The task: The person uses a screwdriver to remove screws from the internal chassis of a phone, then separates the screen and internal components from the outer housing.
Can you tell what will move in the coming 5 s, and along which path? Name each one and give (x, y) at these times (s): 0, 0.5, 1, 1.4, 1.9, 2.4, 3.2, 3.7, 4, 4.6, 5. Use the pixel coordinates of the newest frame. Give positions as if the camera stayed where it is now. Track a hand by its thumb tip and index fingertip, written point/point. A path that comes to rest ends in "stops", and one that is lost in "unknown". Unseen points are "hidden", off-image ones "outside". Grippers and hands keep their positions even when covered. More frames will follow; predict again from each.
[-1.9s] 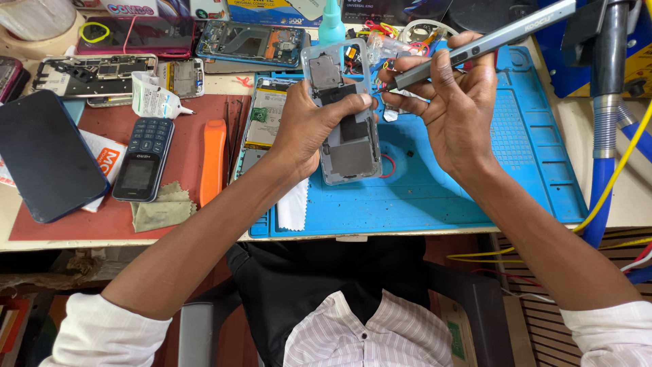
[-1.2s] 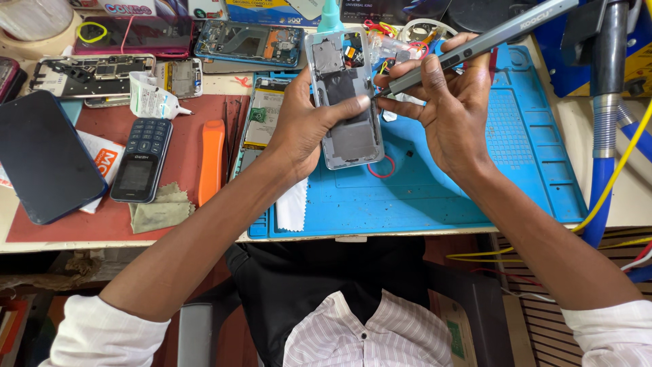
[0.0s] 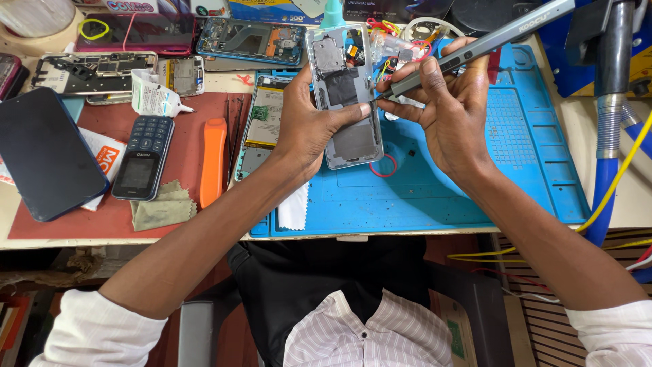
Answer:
grey electric screwdriver: (480, 46) (476, 48) (476, 47) (475, 48) (474, 47) (473, 49) (470, 50) stops
left hand: (368, 111)/(349, 68) (370, 113)/(351, 68) (368, 112)/(349, 68) (363, 89)/(354, 67) (357, 101)/(344, 66) stops

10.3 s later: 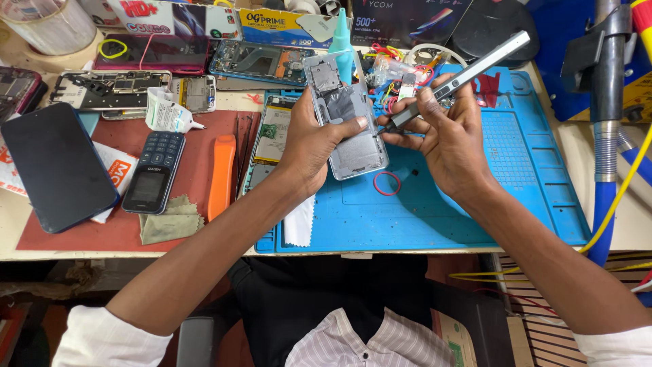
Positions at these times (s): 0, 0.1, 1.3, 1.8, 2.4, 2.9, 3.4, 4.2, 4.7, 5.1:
grey electric screwdriver: (456, 82) (457, 81) (451, 85) (454, 83) (449, 83) (450, 83) (446, 85) (442, 85) stops
right hand: (425, 96)/(434, 84) (425, 95)/(434, 84) (419, 97)/(427, 86) (424, 97)/(429, 85) (420, 99)/(423, 86) (420, 100)/(423, 91) (416, 103)/(419, 92) (412, 106)/(415, 95) stops

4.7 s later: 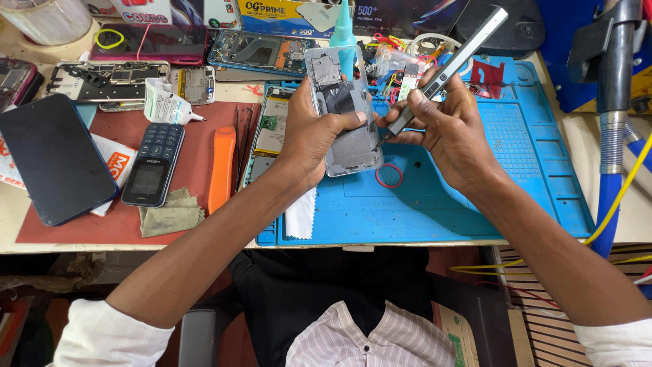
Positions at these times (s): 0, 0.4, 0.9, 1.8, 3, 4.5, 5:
grey electric screwdriver: (446, 72) (445, 73) (443, 73) (452, 73) (491, 111) (494, 105) (470, 98)
grey phone back housing: (343, 110) (343, 112) (342, 111) (348, 112) (371, 161) stops
left hand: (363, 120)/(343, 78) (363, 120)/(344, 80) (363, 120)/(344, 80) (366, 122)/(339, 75) (377, 120)/(374, 113) (380, 112)/(378, 114) (378, 104)/(384, 109)
right hand: (415, 93)/(414, 80) (413, 92)/(415, 82) (414, 94)/(418, 85) (432, 77)/(429, 79) (393, 120)/(389, 106) (404, 111)/(401, 99) (415, 99)/(407, 102)

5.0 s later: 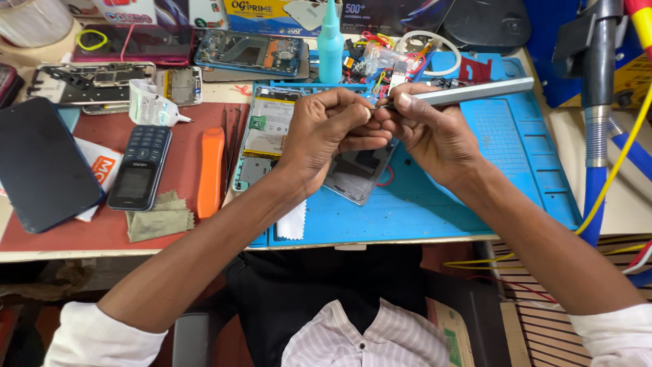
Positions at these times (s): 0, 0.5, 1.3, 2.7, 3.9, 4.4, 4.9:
grey electric screwdriver: (458, 95) (471, 92) (466, 92) (487, 59) (480, 49) (400, 60) (447, 54)
grey phone back housing: (362, 161) (362, 161) (362, 161) (374, 151) (397, 102) (347, 158) (349, 166)
left hand: (367, 104)/(373, 109) (364, 101)/(372, 109) (340, 78)/(334, 97) (385, 184)/(348, 93) (360, 119)/(345, 68) (361, 118)/(367, 108) (363, 129)/(373, 118)
right hand: (404, 98)/(397, 101) (403, 96)/(395, 93) (419, 86)/(388, 105) (458, 63)/(472, 43) (443, 70)/(457, 49) (424, 80)/(399, 77) (450, 65)/(436, 47)

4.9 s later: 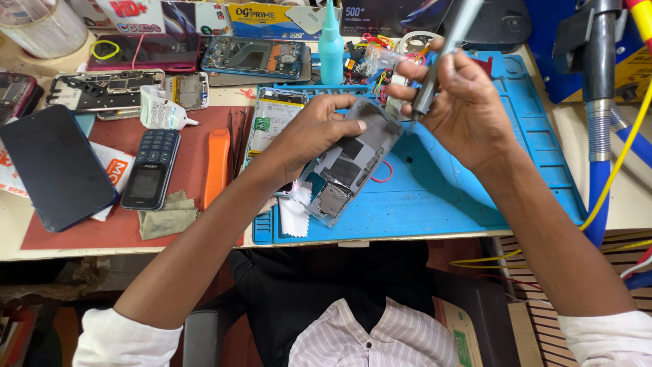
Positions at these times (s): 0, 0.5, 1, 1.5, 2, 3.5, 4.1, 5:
grey electric screwdriver: (446, 53) (462, 54) (465, 50) (455, 56) (452, 54) (527, 44) (521, 44) (467, 161)
grey phone back housing: (349, 163) (347, 172) (347, 175) (344, 193) stops
teal-edged phone with exposed battery and screen: (272, 131) (272, 131) (272, 131) (282, 150) (254, 121) (422, 100) (420, 103) (362, 118)
left hand: (364, 127)/(374, 117) (376, 118)/(373, 129) (381, 141)/(381, 109) (316, 133)/(278, 111) (280, 83)/(259, 78) (356, 148)/(374, 77) (355, 146)/(371, 76) (290, 29)/(344, 66)
right hand: (449, 64)/(436, 46) (443, 63)/(442, 52) (437, 64)/(438, 55) (432, 68)/(431, 58) (437, 73)/(424, 59) (492, 53)/(490, 53) (493, 51)/(484, 47) (407, 168)/(425, 142)

